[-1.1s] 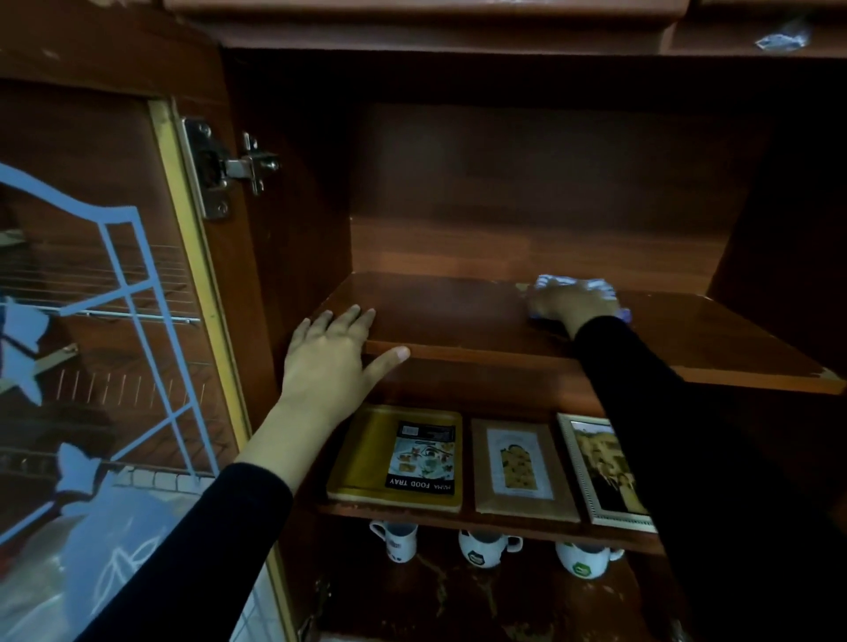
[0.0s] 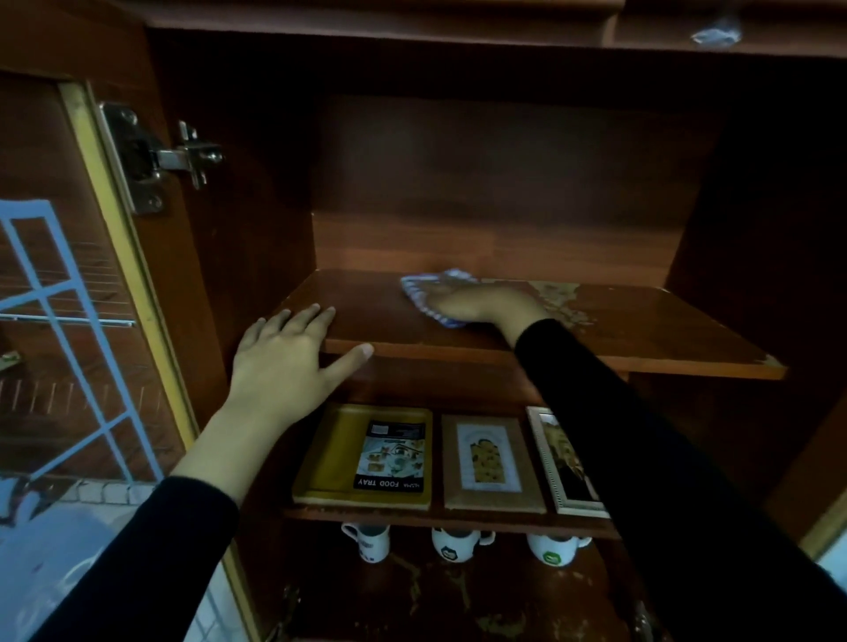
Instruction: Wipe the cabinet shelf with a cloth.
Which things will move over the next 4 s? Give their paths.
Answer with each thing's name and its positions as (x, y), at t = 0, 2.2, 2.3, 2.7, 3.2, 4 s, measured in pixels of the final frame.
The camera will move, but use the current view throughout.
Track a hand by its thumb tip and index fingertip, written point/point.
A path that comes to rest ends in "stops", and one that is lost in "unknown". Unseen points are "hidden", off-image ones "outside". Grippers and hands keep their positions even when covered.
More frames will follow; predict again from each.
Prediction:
blue and white striped cloth: (437, 293) hidden (579, 312) (641, 313) (516, 308) (649, 297)

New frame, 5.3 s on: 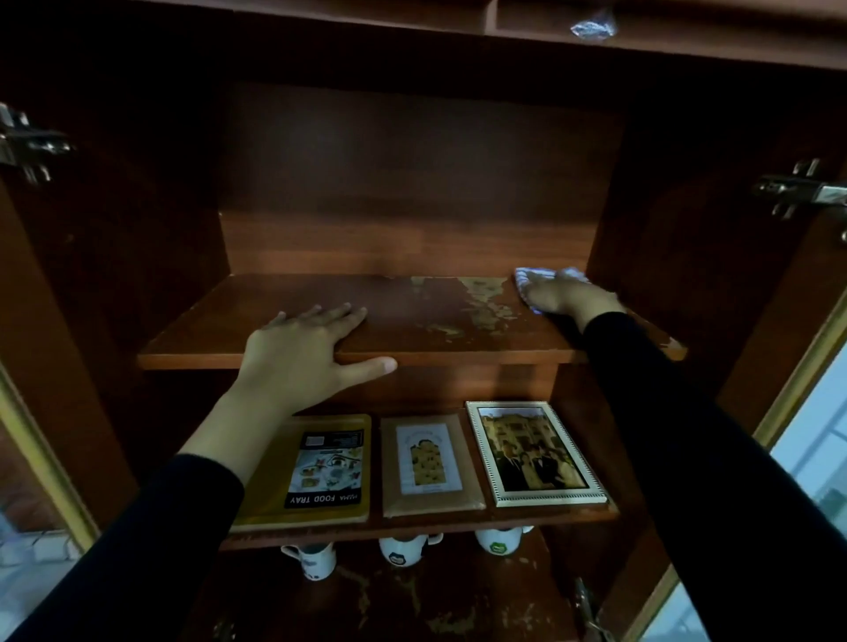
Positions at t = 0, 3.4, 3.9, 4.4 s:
blue and white striped cloth: (548, 285) hidden (453, 292) (540, 292)

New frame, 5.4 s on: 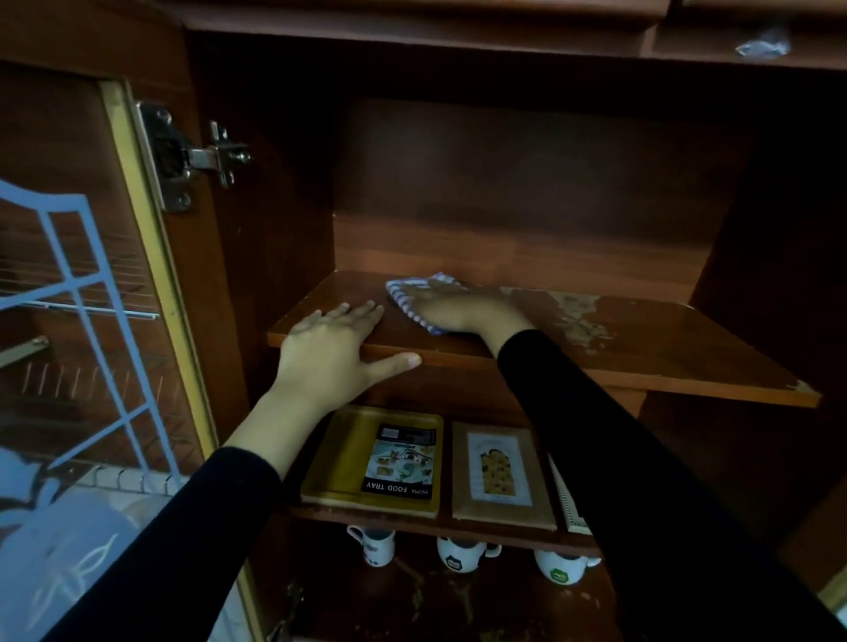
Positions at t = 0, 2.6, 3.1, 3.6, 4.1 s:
blue and white striped cloth: (423, 297) hidden (424, 287) (414, 283) (483, 291)

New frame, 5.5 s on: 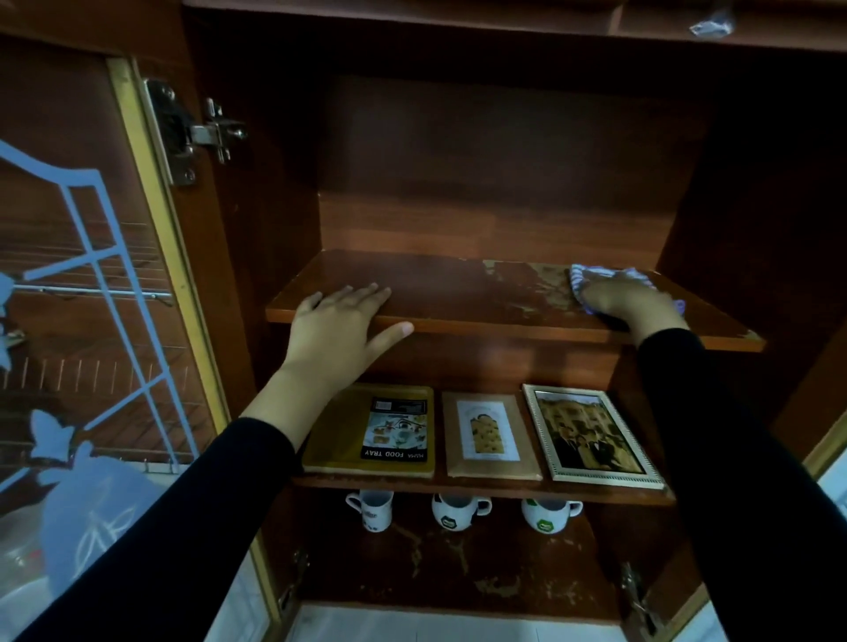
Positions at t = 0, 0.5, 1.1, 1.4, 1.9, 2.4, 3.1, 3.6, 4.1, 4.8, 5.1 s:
blue and white striped cloth: (609, 285) (581, 288) (490, 300) (566, 303) (636, 322) (641, 322) (689, 326) (656, 326) (505, 314) (432, 309) (439, 302)
left hand: (407, 326)/(386, 286) (455, 327)/(429, 282) (419, 322)/(398, 288) (396, 326)/(385, 294) (431, 322)/(417, 304) (452, 329)/(440, 310) (474, 325)/(474, 303) (473, 325)/(468, 304) (435, 323)/(427, 302) (322, 315)/(316, 297) (350, 310)/(347, 299)
right hand: (577, 272)/(578, 284) (560, 290)/(552, 294) (485, 302)/(471, 288) (548, 305)/(549, 299) (622, 333)/(621, 321) (623, 339)/(628, 316) (670, 336)/(670, 318) (646, 336)/(641, 315) (483, 331)/(485, 304) (404, 316)/(410, 300) (424, 292)/(423, 288)

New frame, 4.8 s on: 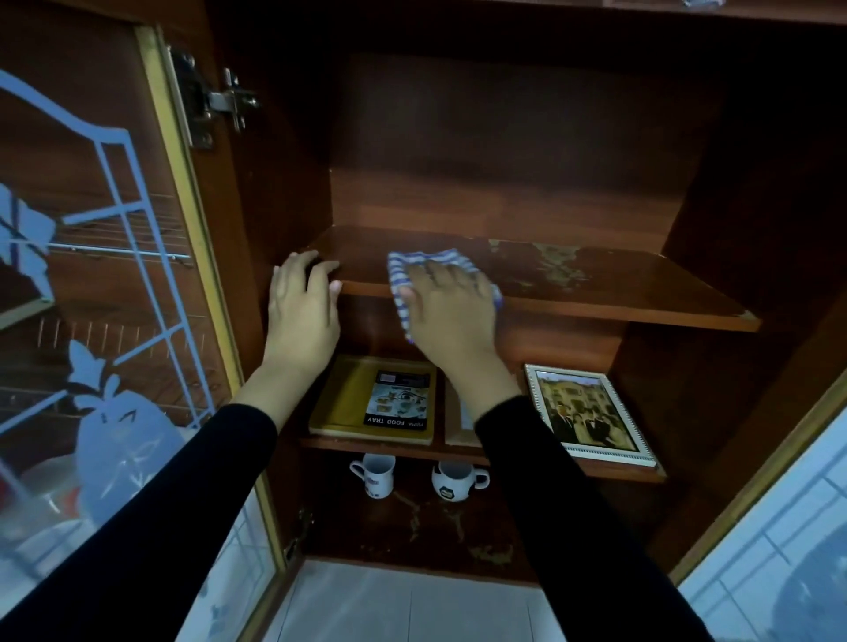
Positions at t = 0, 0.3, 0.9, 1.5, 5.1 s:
blue and white striped cloth: (434, 281) (442, 275) (510, 252) (556, 249) (603, 258)
left hand: (329, 282)/(324, 267) (356, 279)/(353, 269) (453, 288)/(439, 259) (455, 293)/(437, 256) (404, 294)/(381, 250)
right hand: (406, 285)/(414, 272) (427, 265)/(427, 262) (483, 257)/(483, 266) (529, 257)/(535, 269) (566, 269)/(570, 271)

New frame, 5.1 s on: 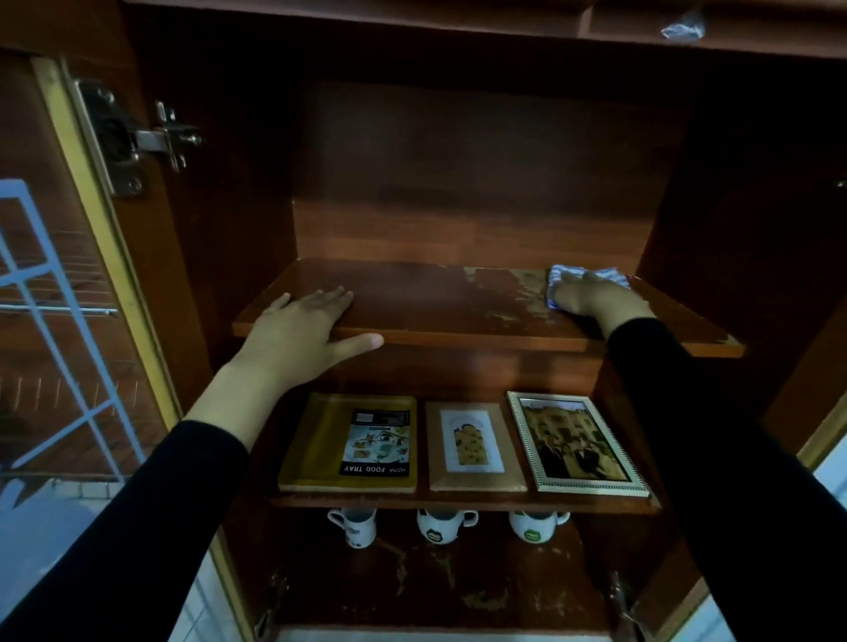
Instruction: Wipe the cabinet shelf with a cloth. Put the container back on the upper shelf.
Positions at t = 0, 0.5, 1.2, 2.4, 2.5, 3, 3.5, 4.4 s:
blue and white striped cloth: (582, 285) (418, 292) (406, 282) (518, 338) (513, 349) (444, 570) outside outside
left hand: (378, 339)/(350, 287) (377, 342)/(346, 288) (377, 344)/(350, 290) (424, 379)/(407, 337) (425, 404)/(406, 361) (384, 614)/(377, 565) outside outside
right hand: (546, 297)/(549, 297) (406, 294)/(398, 279) (383, 295)/(386, 306) (511, 384)/(504, 324) (507, 405)/(504, 339) (462, 600)/(454, 553) outside outside

